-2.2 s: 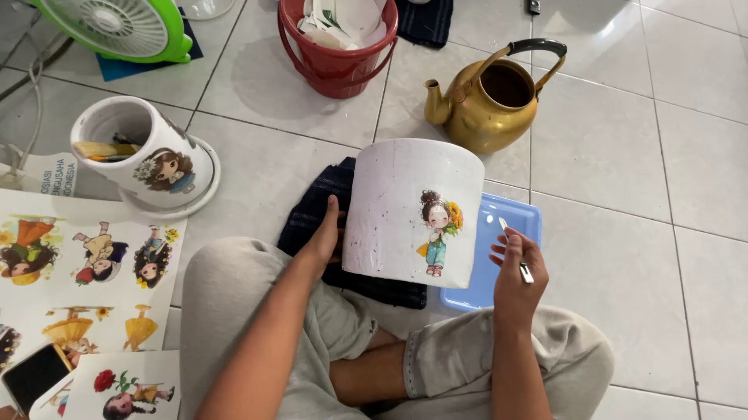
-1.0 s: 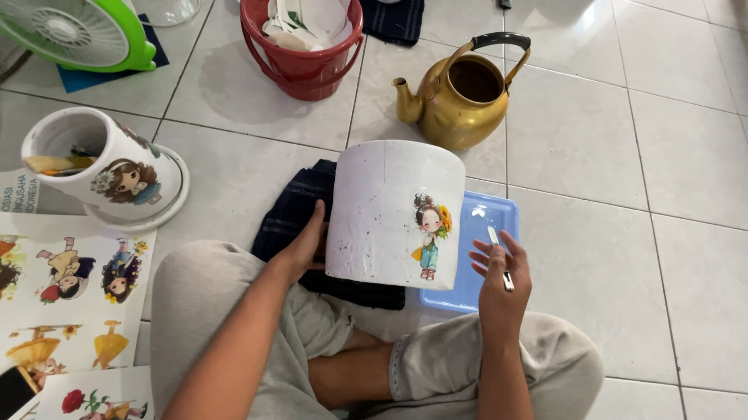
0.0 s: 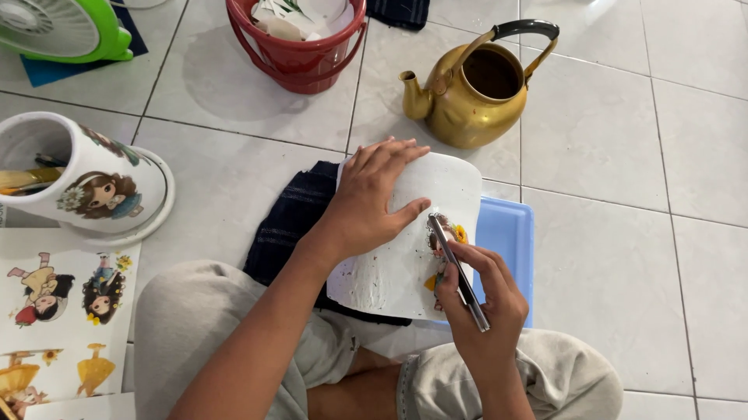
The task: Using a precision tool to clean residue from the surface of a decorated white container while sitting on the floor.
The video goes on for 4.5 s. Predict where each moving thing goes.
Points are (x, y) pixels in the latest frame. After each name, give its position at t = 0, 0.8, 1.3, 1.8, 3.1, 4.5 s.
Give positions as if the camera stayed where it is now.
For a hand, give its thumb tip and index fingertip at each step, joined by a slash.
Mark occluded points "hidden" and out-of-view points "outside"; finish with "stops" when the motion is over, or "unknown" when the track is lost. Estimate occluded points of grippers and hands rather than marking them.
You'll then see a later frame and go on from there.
slim metal craft knife: (459, 274) (435, 278) (438, 287) (433, 292) (454, 288) (466, 298)
left hand: (427, 204)/(428, 150) (425, 210)/(421, 151) (423, 210)/(414, 147) (422, 227)/(413, 145) (417, 234)/(410, 143) (417, 236)/(409, 146)
right hand: (449, 269)/(449, 247) (427, 277)/(430, 256) (429, 288)/(430, 266) (425, 293)/(424, 274) (448, 289)/(440, 271) (458, 302)/(452, 285)

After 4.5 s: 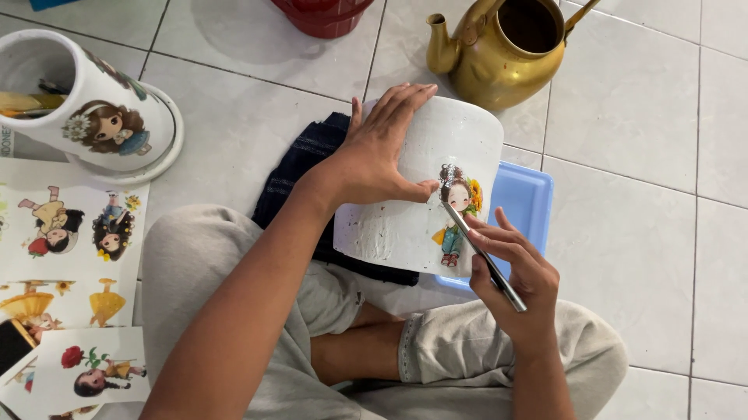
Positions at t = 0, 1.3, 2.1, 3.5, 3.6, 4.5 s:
slim metal craft knife: (483, 255) (509, 182) (506, 182) (483, 256) (480, 255) (483, 250)
right hand: (473, 260)/(470, 240) (487, 177)/(503, 182) (484, 176)/(500, 183) (471, 242)/(470, 231) (465, 240)/(465, 229) (466, 245)/(464, 230)

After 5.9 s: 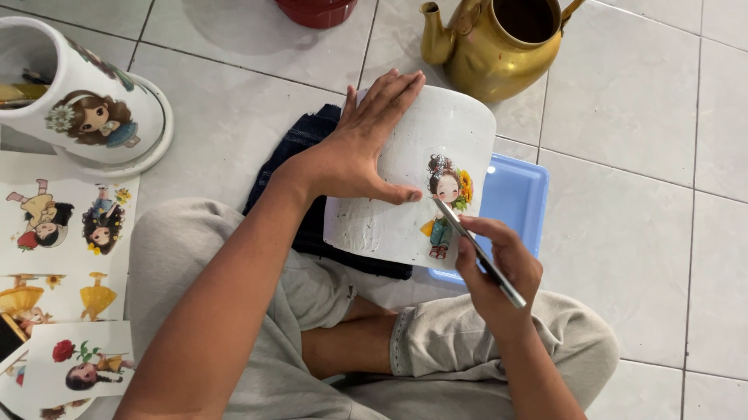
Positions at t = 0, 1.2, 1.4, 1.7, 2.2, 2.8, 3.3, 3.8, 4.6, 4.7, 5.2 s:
slim metal craft knife: (479, 251) (494, 226) (496, 228) (496, 226) (493, 224) (495, 224) (492, 223) (472, 250) (480, 244) (485, 239) (490, 240)
left hand: (419, 199)/(422, 80) (419, 199)/(423, 80) (419, 201)/(424, 81) (418, 199)/(422, 80) (436, 199)/(420, 75) (432, 190)/(420, 73) (434, 195)/(420, 74) stops
right hand: (462, 242)/(469, 224) (479, 216)/(475, 217) (481, 218)/(478, 217) (481, 216)/(480, 218) (480, 214)/(477, 214) (484, 211)/(478, 213) (482, 210)/(478, 213) (455, 236)/(458, 233) (465, 234)/(468, 233) (470, 229)/(478, 236) (472, 227)/(481, 234)

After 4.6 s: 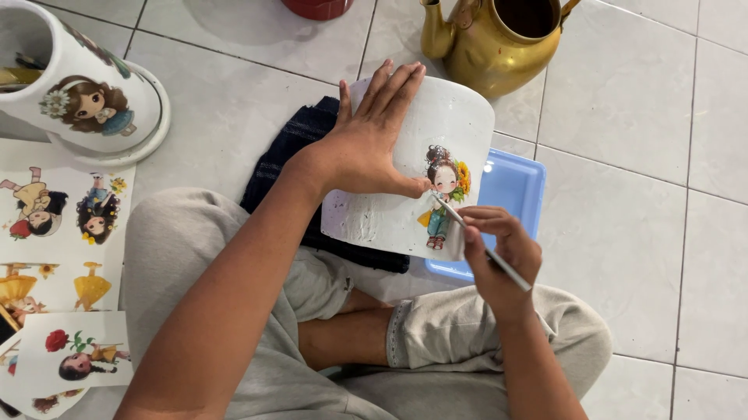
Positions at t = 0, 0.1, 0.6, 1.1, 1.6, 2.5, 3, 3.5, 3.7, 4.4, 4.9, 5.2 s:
slim metal craft knife: (480, 240) (486, 236) (490, 236) (497, 236) (476, 254) (431, 256) (427, 258) (427, 261) (423, 264) (450, 277) (545, 240) (518, 201)
left hand: (430, 192)/(421, 67) (430, 192)/(421, 67) (430, 192)/(422, 66) (428, 193)/(422, 68) (431, 191)/(420, 68) (431, 192)/(421, 64) (430, 194)/(421, 63) (430, 193)/(422, 63) (430, 194)/(421, 63) (428, 193)/(419, 63) (415, 272)/(438, 207) (417, 253)/(422, 209)
right hand: (465, 230)/(469, 229) (471, 225)/(479, 232) (473, 224)/(482, 231) (477, 223)/(479, 224) (463, 234)/(461, 225) (426, 236)/(438, 227) (424, 237)/(436, 230) (423, 242)/(433, 233) (420, 243)/(432, 237) (438, 254)/(452, 239) (521, 225)/(513, 228) (483, 200)/(492, 201)

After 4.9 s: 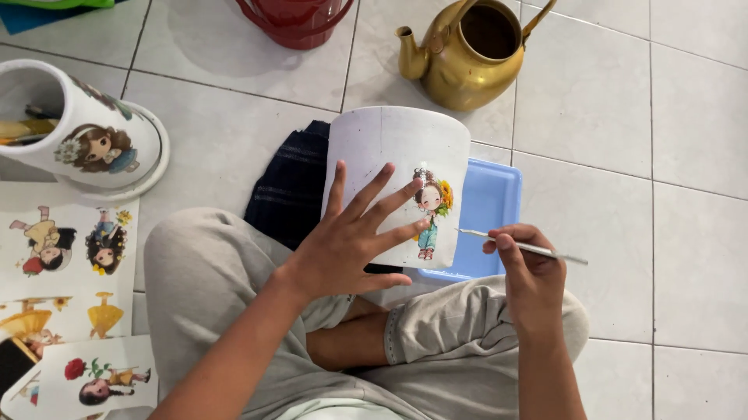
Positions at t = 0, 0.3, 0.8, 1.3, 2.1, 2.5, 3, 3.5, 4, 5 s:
slim metal craft knife: (522, 246) (497, 215) (473, 214) (469, 214) (469, 206) (471, 207) (472, 203) (472, 198) (474, 198) (438, 289)
left hand: (412, 283)/(428, 226) (413, 266)/(414, 228) (416, 266)/(402, 239) (415, 267)/(401, 239) (412, 266)/(400, 243) (412, 268)/(400, 243) (411, 267)/(399, 242) (411, 266)/(399, 243) (406, 262)/(403, 238) (404, 267)/(396, 241)
right hand: (501, 235)/(495, 237) (467, 215)/(475, 216) (445, 218)/(453, 220) (440, 220)/(447, 221) (443, 212)/(450, 213) (444, 211)/(456, 215) (446, 208)/(454, 212) (448, 203)/(456, 207) (451, 201)/(456, 203) (423, 272)/(429, 266)

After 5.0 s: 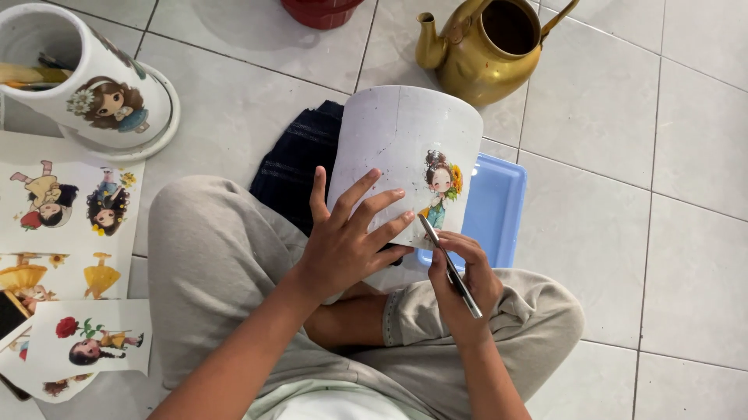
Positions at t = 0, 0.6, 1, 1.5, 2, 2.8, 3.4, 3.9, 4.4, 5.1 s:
white pot with sunflower girl decal: (404, 167) (408, 164) (412, 163) (414, 162) (417, 161) (418, 162) (420, 161) (416, 162) stops
slim metal craft knife: (450, 265) (446, 265) (454, 261) (462, 254) (468, 256) (473, 254) (467, 263) (451, 275) (459, 276) (459, 278)
right hand: (436, 248)/(443, 242) (428, 252)/(432, 242) (439, 251)/(438, 241) (445, 247)/(442, 237) (451, 249)/(448, 238) (456, 248)/(450, 239) (448, 255)/(454, 245) (437, 259)/(444, 254) (444, 262)/(449, 256) (448, 264)/(450, 260)

